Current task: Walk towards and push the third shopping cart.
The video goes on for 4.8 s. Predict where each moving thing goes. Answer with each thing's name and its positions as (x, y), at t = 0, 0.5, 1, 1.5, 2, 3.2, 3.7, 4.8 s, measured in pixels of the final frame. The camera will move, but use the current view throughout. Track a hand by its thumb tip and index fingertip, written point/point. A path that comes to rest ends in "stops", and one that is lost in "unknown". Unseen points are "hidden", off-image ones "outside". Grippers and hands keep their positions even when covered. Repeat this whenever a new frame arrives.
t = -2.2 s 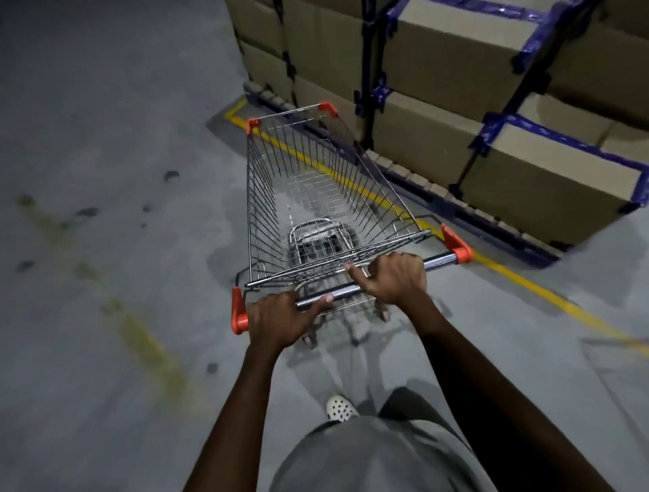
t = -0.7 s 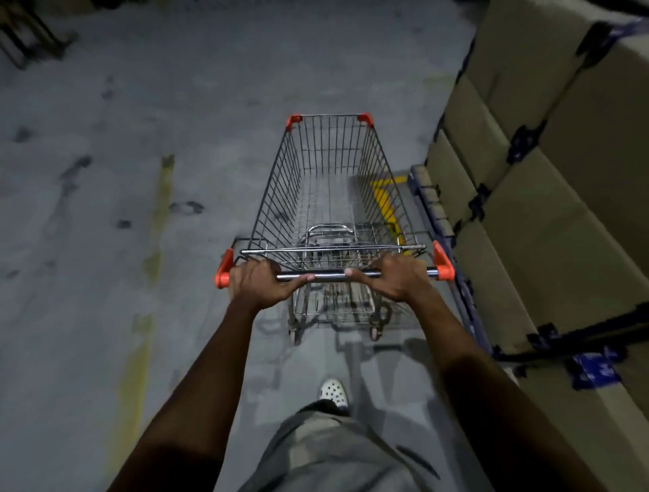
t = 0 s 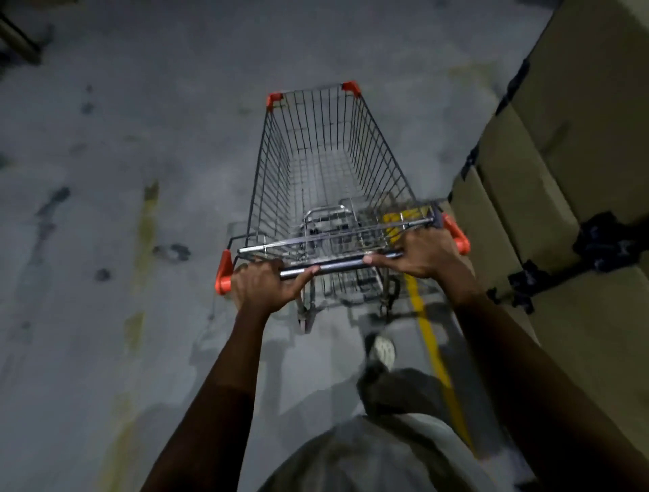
wire shopping cart with two red front corners: (329, 198) (320, 74) outside outside outside outside outside outside
left hand: (315, 268)/(278, 283) (315, 118)/(284, 140) (303, 27)/(279, 51) outside outside outside outside outside
right hand: (366, 261)/(406, 259) (347, 109)/(373, 120) (329, 26)/(361, 38) outside outside outside outside outside

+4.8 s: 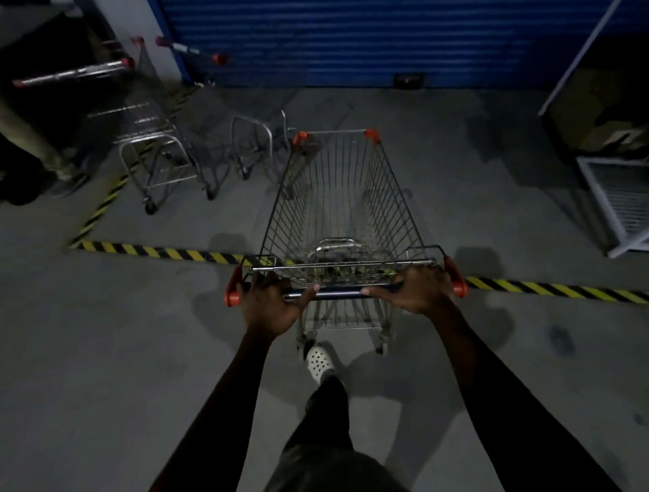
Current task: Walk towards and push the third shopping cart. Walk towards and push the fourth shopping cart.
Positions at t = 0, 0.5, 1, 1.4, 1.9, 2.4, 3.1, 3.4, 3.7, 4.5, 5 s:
wire shopping cart with two red front corners: (340, 235) (338, 129) (346, 79) (352, 49) (348, 118) (348, 118) hidden hidden hidden hidden hidden
left hand: (315, 286)/(288, 296) (314, 180)/(298, 169) (323, 134)/(307, 105) (335, 87)/(319, 65) (302, 140)/(282, 141) (208, 200)/(204, 207) (28, 261)/(35, 266) outside outside outside unknown
right hand: (364, 290)/(401, 305) (357, 154)/(373, 164) (362, 93)/(373, 100) (353, 78)/(362, 64) (310, 154)/(303, 154) (227, 190)/(223, 193) (25, 239)/(20, 244) outside outside outside unknown

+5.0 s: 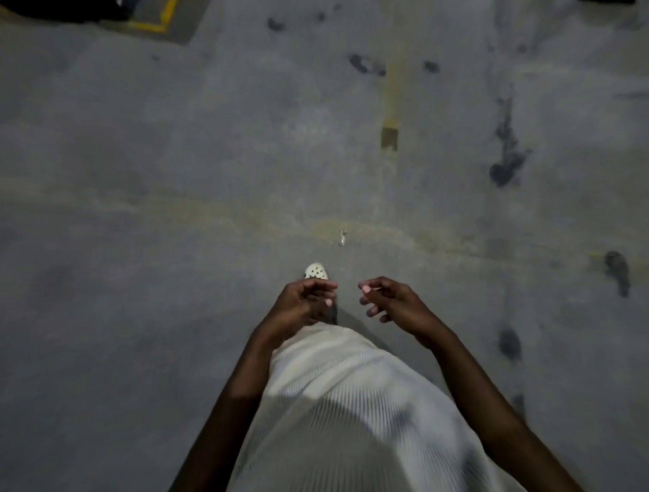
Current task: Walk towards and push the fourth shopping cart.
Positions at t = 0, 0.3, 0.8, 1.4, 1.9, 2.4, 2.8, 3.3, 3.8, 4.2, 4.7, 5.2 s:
left hand: (328, 309)/(334, 291) (345, 73)/(351, 75) outside outside outside outside outside outside outside outside outside outside
right hand: (364, 288)/(360, 286) (387, 82)/(373, 93) outside outside outside outside outside outside outside outside outside outside

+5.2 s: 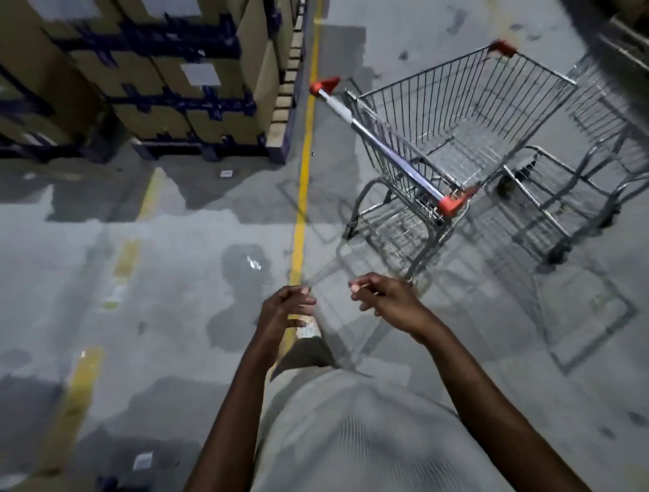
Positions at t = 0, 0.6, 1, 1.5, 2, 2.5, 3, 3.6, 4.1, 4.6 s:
wire shopping cart with one red front corner: (441, 152) (446, 170) (465, 164) (478, 170) (473, 209) (449, 261) (435, 301) (450, 371) (487, 462) outside
left hand: (307, 297)/(309, 295) (369, 137)/(365, 125) (375, 96)/(358, 86) (381, 59)/(376, 58) (357, 64)/(367, 66) (343, 85)/(362, 82) (343, 104)/(368, 95) (371, 162)/(400, 151) (419, 247)/(451, 234) (535, 391)/(569, 365)
right hand: (354, 289)/(351, 288) (386, 143)/(401, 161) (380, 102)/(397, 136) (386, 68)/(397, 107) (351, 71)/(362, 112) (327, 85)/(324, 125) (325, 101)/(317, 141) (357, 170)/(329, 199) (404, 261)/(363, 296) (518, 403)/(449, 418)

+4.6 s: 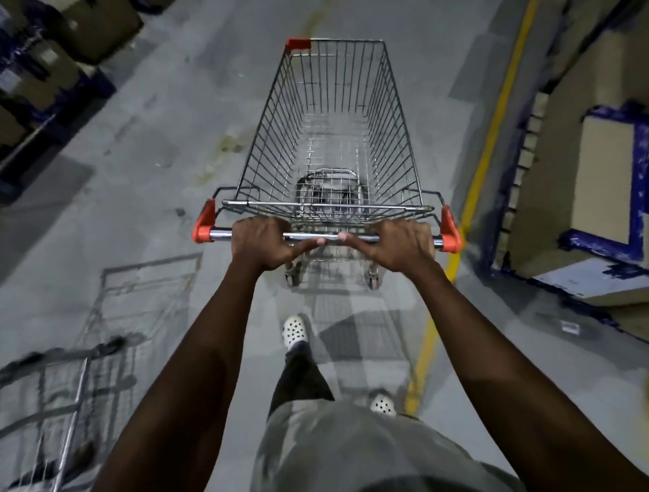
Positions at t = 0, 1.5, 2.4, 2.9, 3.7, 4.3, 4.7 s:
wire shopping cart with one red front corner: (333, 165) outside outside outside outside outside outside
left hand: (321, 243)/(273, 249) outside outside outside outside outside outside
right hand: (342, 240)/(386, 252) outside outside outside outside outside outside

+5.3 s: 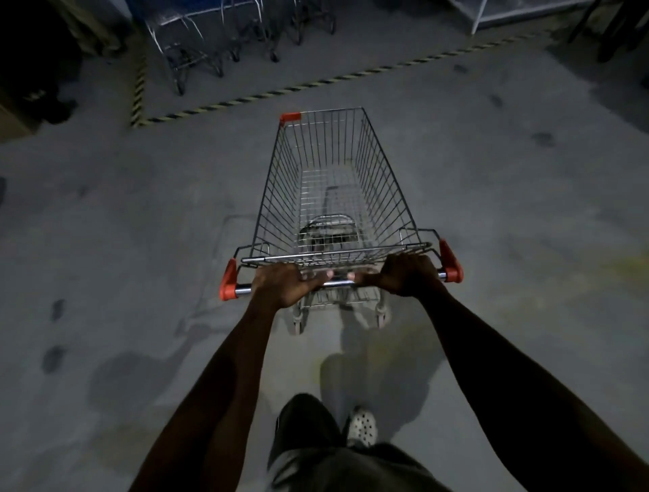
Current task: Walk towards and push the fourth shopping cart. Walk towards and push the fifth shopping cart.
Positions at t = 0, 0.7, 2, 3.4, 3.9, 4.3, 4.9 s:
wire shopping cart with one red front corner: (332, 215) (329, 47) outside outside outside outside outside
left hand: (332, 278)/(289, 297) (323, 86)/(299, 95) outside outside outside outside outside
right hand: (354, 283)/(392, 283) (336, 84)/(362, 99) outside outside outside outside outside

